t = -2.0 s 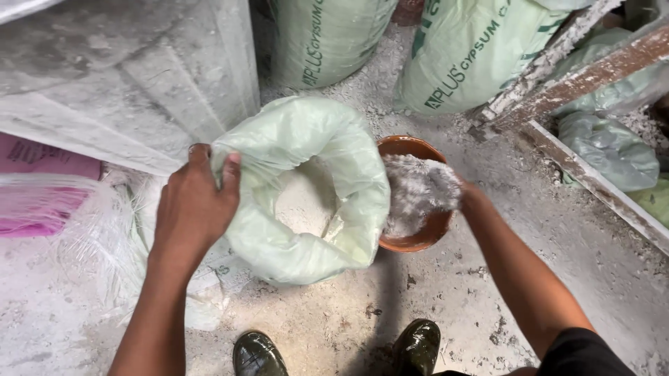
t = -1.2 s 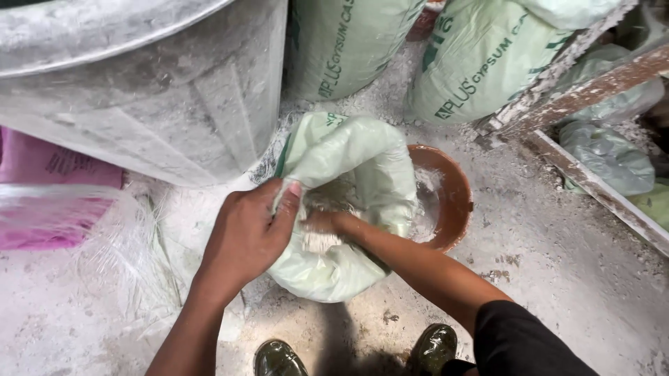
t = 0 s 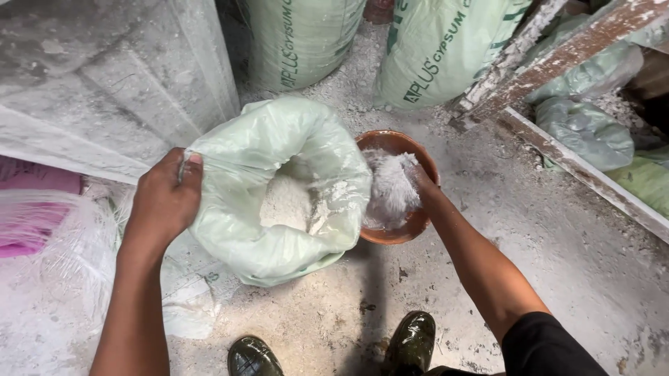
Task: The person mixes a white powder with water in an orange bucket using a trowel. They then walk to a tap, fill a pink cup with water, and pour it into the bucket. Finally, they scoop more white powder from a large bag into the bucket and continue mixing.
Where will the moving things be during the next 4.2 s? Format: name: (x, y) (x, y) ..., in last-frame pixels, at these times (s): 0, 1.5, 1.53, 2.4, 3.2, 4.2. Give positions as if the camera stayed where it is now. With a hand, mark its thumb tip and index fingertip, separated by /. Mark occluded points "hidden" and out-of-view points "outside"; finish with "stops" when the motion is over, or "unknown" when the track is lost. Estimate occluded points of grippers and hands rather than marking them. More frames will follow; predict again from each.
small flat metal trowel: (392, 184) (303, 204) (305, 200) (397, 141) hidden (393, 177)
left hand: (195, 156)/(186, 156) (204, 162)/(204, 153) (201, 163)/(201, 154) (246, 171)/(197, 138) (236, 179)/(219, 145) (216, 168)/(195, 150)
right hand: (385, 155)/(377, 147) (311, 182)/(295, 193) (316, 175)/(298, 187) (389, 160)/(379, 144) (288, 196)/(270, 179) (392, 166)/(380, 161)

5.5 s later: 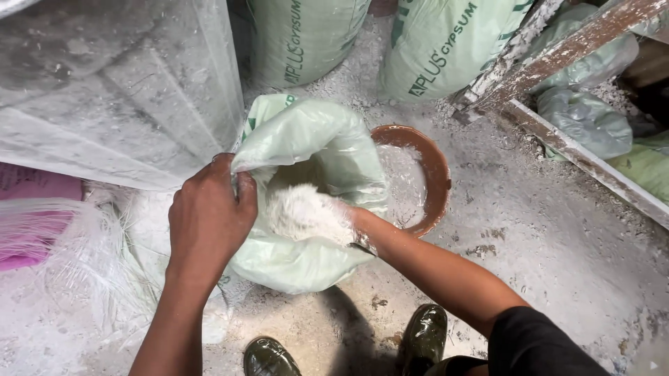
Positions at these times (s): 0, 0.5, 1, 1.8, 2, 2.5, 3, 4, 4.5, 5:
open light green bag of gypsum powder: (307, 194) (295, 192) (296, 196) (299, 198) (299, 194) (297, 194) (294, 196) (291, 192) (276, 189) (271, 171)
small flat metal trowel: (314, 221) (409, 168) (415, 150) (330, 214) (309, 229) (401, 175) (340, 160) (410, 161) (378, 153) (380, 113)
left hand: (244, 174)/(232, 165) (226, 171)/(208, 164) (227, 175)/(215, 171) (238, 182)/(225, 169) (235, 179)/(225, 170) (231, 176)/(220, 167) (232, 179)/(220, 168) (226, 172)/(210, 159) (223, 187)/(155, 175) (184, 179)/(160, 172)
right hand: (302, 208)/(286, 208) (384, 162)/(367, 164) (398, 161)/(397, 150) (291, 251)/(286, 238) (285, 233)/(276, 229) (401, 151)/(393, 161) (337, 166)/(323, 164) (388, 162)/(380, 149) (365, 165)/(374, 157) (359, 117)/(373, 107)

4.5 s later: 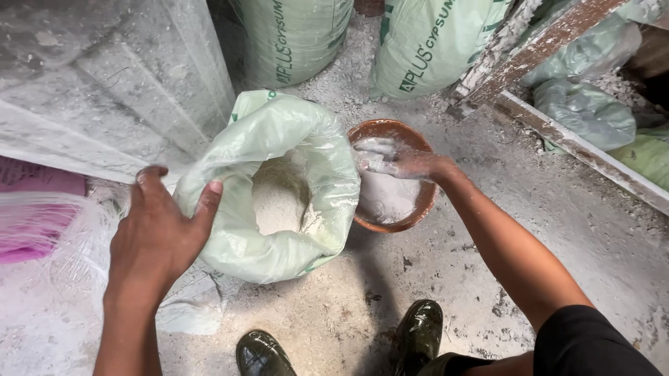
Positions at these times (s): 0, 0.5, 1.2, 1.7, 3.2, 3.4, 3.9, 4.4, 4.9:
open light green bag of gypsum powder: (272, 189) (264, 173) (267, 185) (277, 188) (271, 186) (273, 178) (237, 142) (256, 143) (256, 143)
small flat metal trowel: (376, 155) (371, 114) (369, 133) hidden hidden hidden hidden (327, 118) (452, 168)
left hand: (220, 187)/(158, 178) (183, 180)/(162, 174) (152, 197)/(145, 205) (217, 233)/(232, 220) (263, 191)/(275, 195) (249, 226)/(262, 215) (197, 200)/(183, 185) (193, 189)/(140, 182) (357, 193)/(338, 168)
right hand: (364, 167)/(373, 159) (351, 118)/(366, 108) (361, 131)/(350, 129) (288, 104)/(297, 122) (273, 144)/(293, 118) (297, 121)/(306, 117) (327, 65)/(332, 52) (334, 112)/(341, 97) (440, 174)/(449, 153)

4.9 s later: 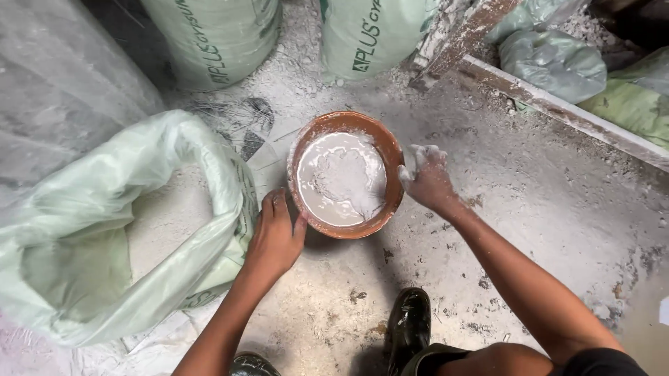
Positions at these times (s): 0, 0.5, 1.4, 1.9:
open light green bag of gypsum powder: (131, 230) (145, 220) (159, 229) (143, 229)
small flat metal trowel: (411, 164) (394, 163) (359, 162) (378, 168)
left hand: (305, 216)/(282, 190) (81, 260)/(6, 261) (221, 257)/(204, 235) (287, 220)/(261, 190)
right hand: (400, 172)/(407, 148) (150, 226)/(154, 204) (350, 150)/(337, 144) (372, 153)/(383, 158)

